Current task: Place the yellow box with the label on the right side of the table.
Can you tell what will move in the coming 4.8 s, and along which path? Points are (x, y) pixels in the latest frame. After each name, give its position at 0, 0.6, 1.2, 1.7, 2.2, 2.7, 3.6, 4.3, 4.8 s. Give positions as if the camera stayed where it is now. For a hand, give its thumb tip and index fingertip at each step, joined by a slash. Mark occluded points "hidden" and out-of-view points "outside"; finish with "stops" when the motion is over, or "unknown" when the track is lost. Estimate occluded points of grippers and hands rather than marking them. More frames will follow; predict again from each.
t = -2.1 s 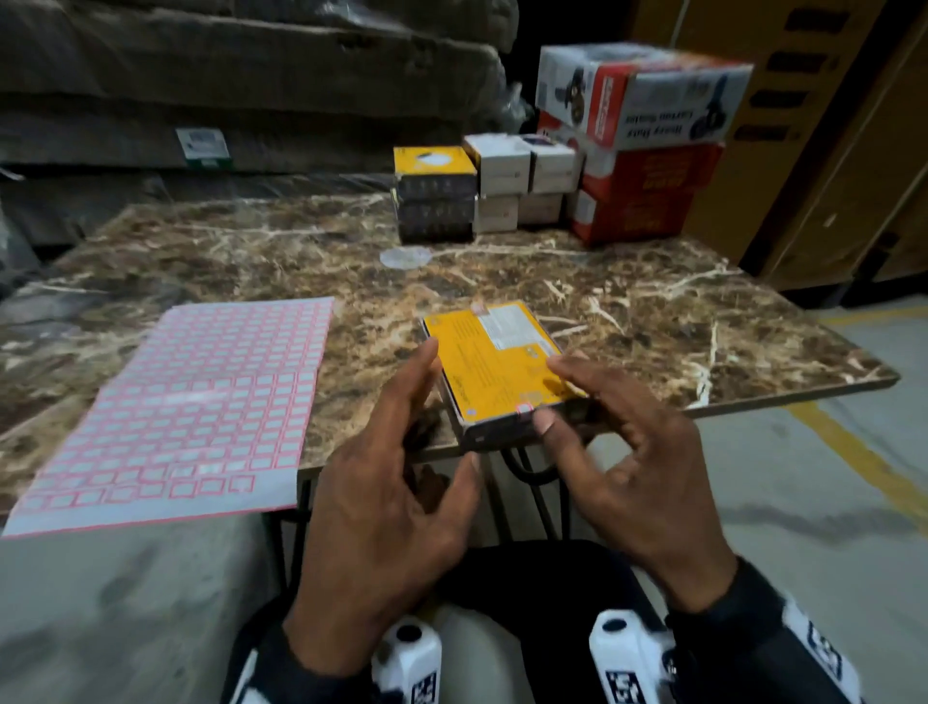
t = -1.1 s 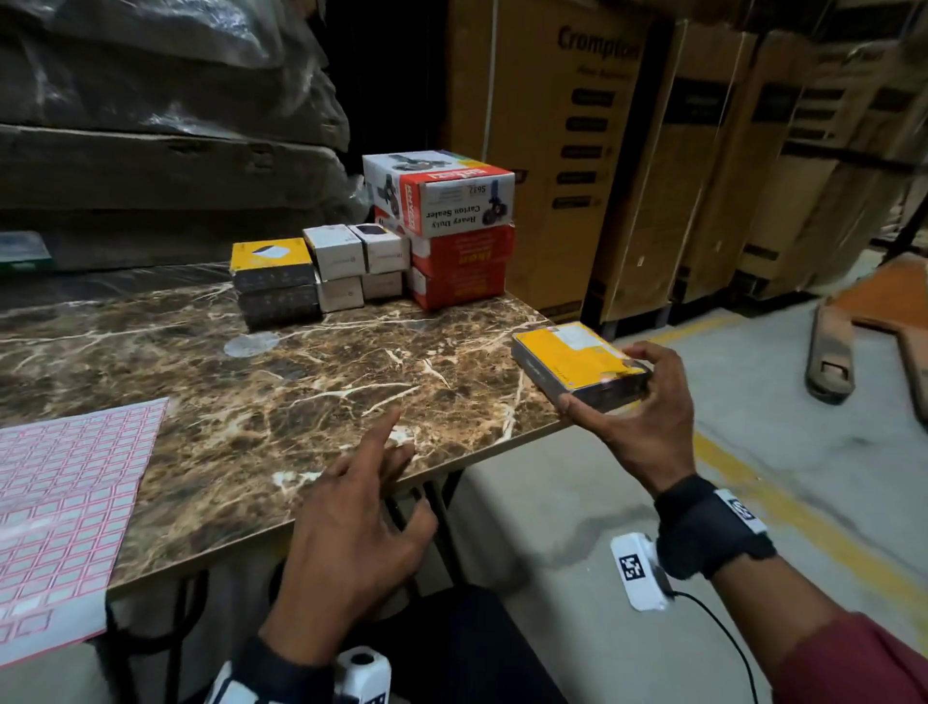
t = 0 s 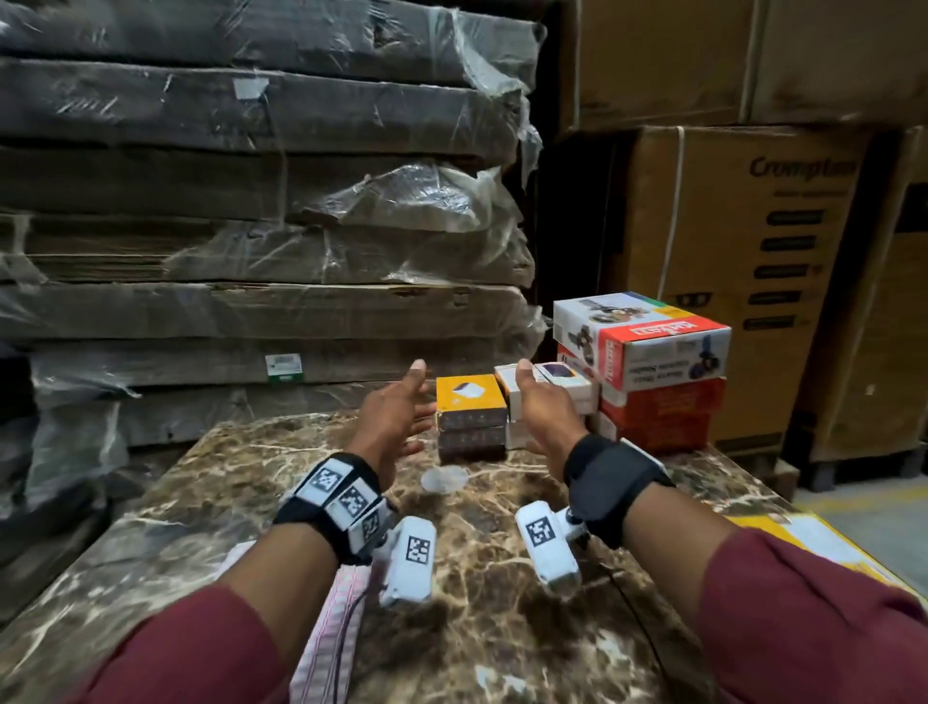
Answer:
yellow box: (470, 398) (468, 399) (462, 457) (533, 604) (531, 651) (521, 643) (521, 645) (574, 676) (516, 663)
left hand: (424, 359)/(439, 389) (412, 329)/(423, 387) (386, 317)/(429, 343) (416, 491)/(446, 477) (507, 655)/(471, 569) outside outside outside/(504, 689) (450, 679)/(422, 617)
right hand: (521, 356)/(506, 388) (497, 380)/(496, 393) (524, 439)/(522, 411) (551, 508)/(548, 522) (540, 559)/(549, 556) outside outside/(562, 703) (656, 653)/(643, 626) outside

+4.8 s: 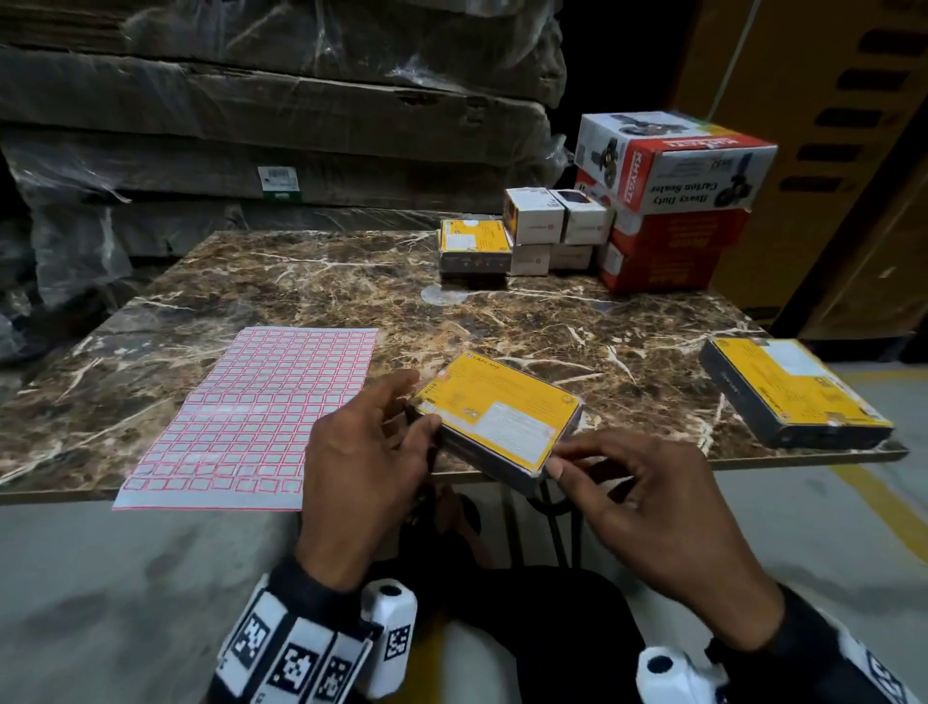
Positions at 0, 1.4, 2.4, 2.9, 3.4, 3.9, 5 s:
yellow box: (497, 415) (466, 428) (505, 410) stops
sheet of red-bordered labels: (258, 411) (258, 411) (258, 411) (258, 411) (266, 416) (287, 441) (293, 446)
left hand: (439, 417)/(418, 373) (477, 448)/(429, 386) (522, 471)/(492, 431) (368, 460)/(357, 433) (229, 528)/(216, 490) (306, 542)/(278, 467) (314, 529)/(291, 459)
right hand: (560, 466)/(553, 460) (519, 468)/(526, 451) (561, 451)/(563, 441) (530, 464)/(528, 452) (309, 496)/(301, 509) (326, 536)/(311, 525) (333, 529)/(321, 514)

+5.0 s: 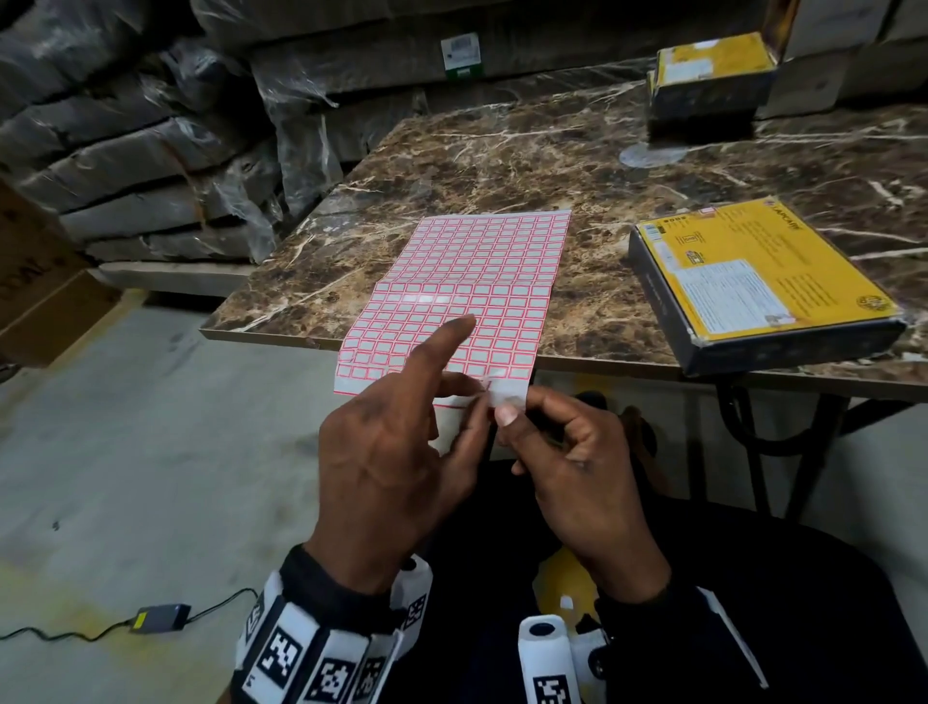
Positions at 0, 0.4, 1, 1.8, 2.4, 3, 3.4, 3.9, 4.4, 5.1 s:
yellow box: (763, 283) (763, 283) (763, 283) (763, 283) (763, 283) (763, 283) (763, 283) (749, 266) stops
sheet of red-bordered labels: (464, 302) (465, 302) (470, 305) (460, 305) (457, 282) stops
small red-bordered label: (481, 388) (482, 386) (475, 386) (454, 377) (453, 343) (757, 361) (810, 354) (828, 311) (792, 319) (791, 321)
left hand: (483, 396)/(461, 316) (477, 393)/(450, 307) (472, 387)/(409, 317) (440, 367)/(365, 310) (429, 336)/(363, 288) (740, 352)/(634, 289) (760, 353)/(657, 283) (759, 355)/(751, 302) (731, 373)/(776, 286) (714, 379)/(784, 299)
right hand: (503, 402)/(490, 384) (501, 406)/(489, 390) (502, 400)/(485, 411) (501, 392)/(485, 408) (533, 368)/(541, 375) (792, 425)/(844, 337) (836, 381)/outside (839, 347)/outside (810, 345)/outside (813, 344)/outside

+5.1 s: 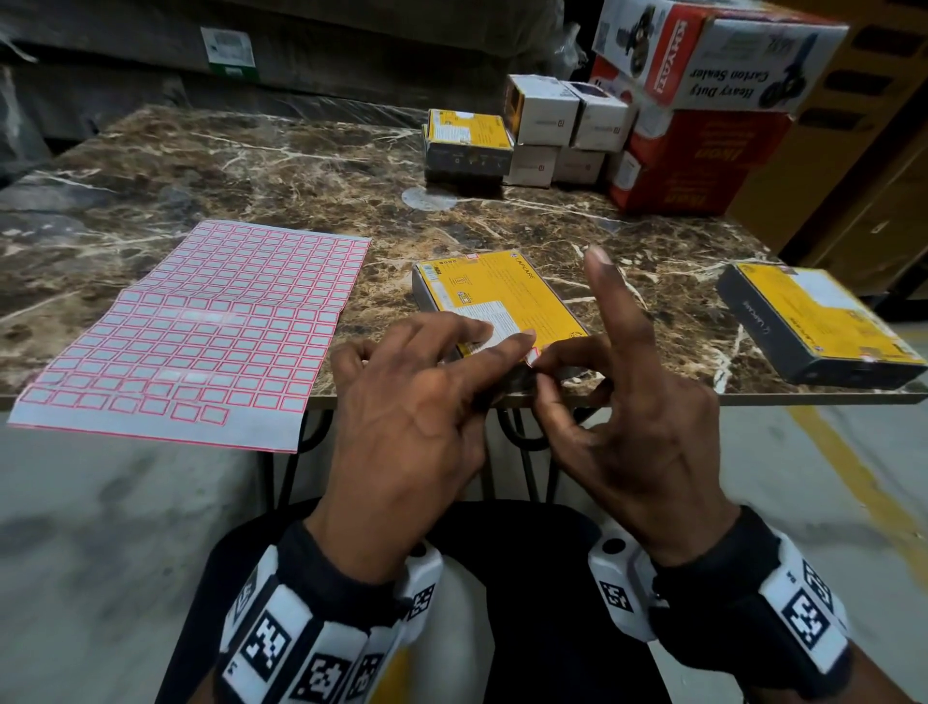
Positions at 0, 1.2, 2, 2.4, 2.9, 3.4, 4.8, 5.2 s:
left hand: (483, 406)/(525, 337) (491, 392)/(503, 349) (493, 396)/(503, 349) (493, 395)/(499, 346) (497, 396)/(500, 343) (493, 394)/(494, 344) (485, 398)/(476, 328) (490, 401)/(467, 328)
right hand: (545, 373)/(606, 258) (535, 351)/(554, 261) (529, 385)/(560, 287) (532, 369)/(533, 361) (531, 369)/(533, 361) (526, 368)/(527, 353) (550, 358)/(563, 342) (592, 320)/(585, 308)

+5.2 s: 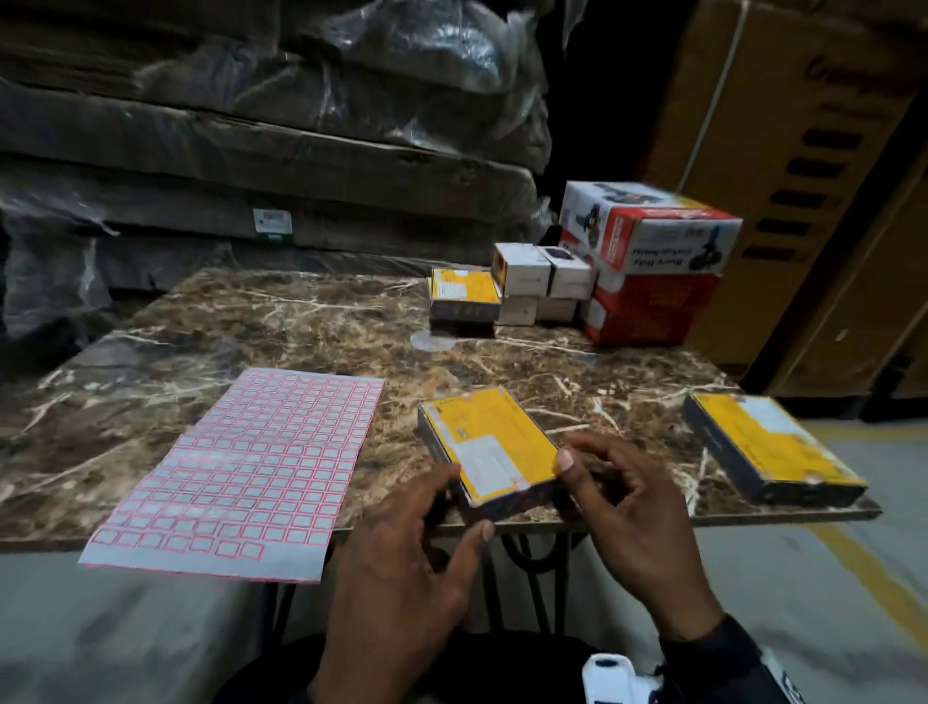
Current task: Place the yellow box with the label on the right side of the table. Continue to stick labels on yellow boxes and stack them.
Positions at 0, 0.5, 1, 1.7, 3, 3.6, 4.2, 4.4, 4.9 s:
yellow box: (490, 449) (526, 427) (769, 414) (755, 425) (763, 415) stops
yellow box: (464, 293) (464, 293) (464, 293) (464, 293) (464, 293) (465, 290) (468, 293) (489, 322) (499, 455)
left hand: (487, 534)/(466, 468) (506, 528)/(508, 469) (813, 511)/(812, 431) (774, 493)/(782, 431) (507, 262)/(500, 252) (462, 246)/(452, 274) (437, 235)/(465, 285) (446, 263)/(485, 308) (467, 474)/(487, 519)
right hand: (569, 457)/(563, 445) (588, 500)/(601, 443) (871, 488)/(894, 451) (855, 478)/(868, 446) (605, 256)/(606, 255) (489, 279)/(493, 315) (505, 298)/(504, 313) (531, 353)/(530, 368) (563, 483)/(561, 491)

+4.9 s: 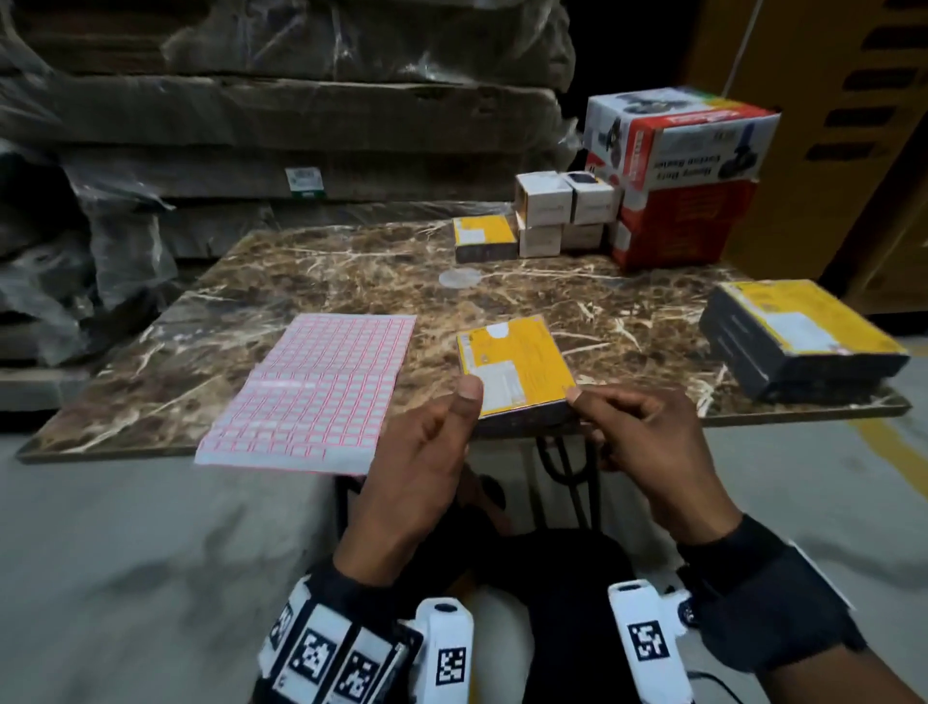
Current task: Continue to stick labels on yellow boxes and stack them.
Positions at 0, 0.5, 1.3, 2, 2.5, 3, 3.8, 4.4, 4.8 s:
small red-bordered label: hidden hidden hidden (310, 465) (317, 463) (322, 458) (314, 443) (296, 440) (378, 462)
left hand: (474, 374)/(501, 418) (298, 437)/(315, 441) (280, 479)/(277, 458) (315, 477)/(301, 453) (319, 475)/(313, 469) (322, 466)/(316, 464) (305, 445)/(311, 447) (281, 443)/(288, 457) (366, 467)/(374, 476)
right hand: (573, 389)/(571, 397) (471, 487)/(478, 510) (330, 475)/(322, 470) (339, 482)/(326, 476) (342, 473)/(334, 462) (354, 470)/(341, 459) (355, 452)/(345, 464) (361, 443)/(347, 458) (433, 453)/(424, 470)

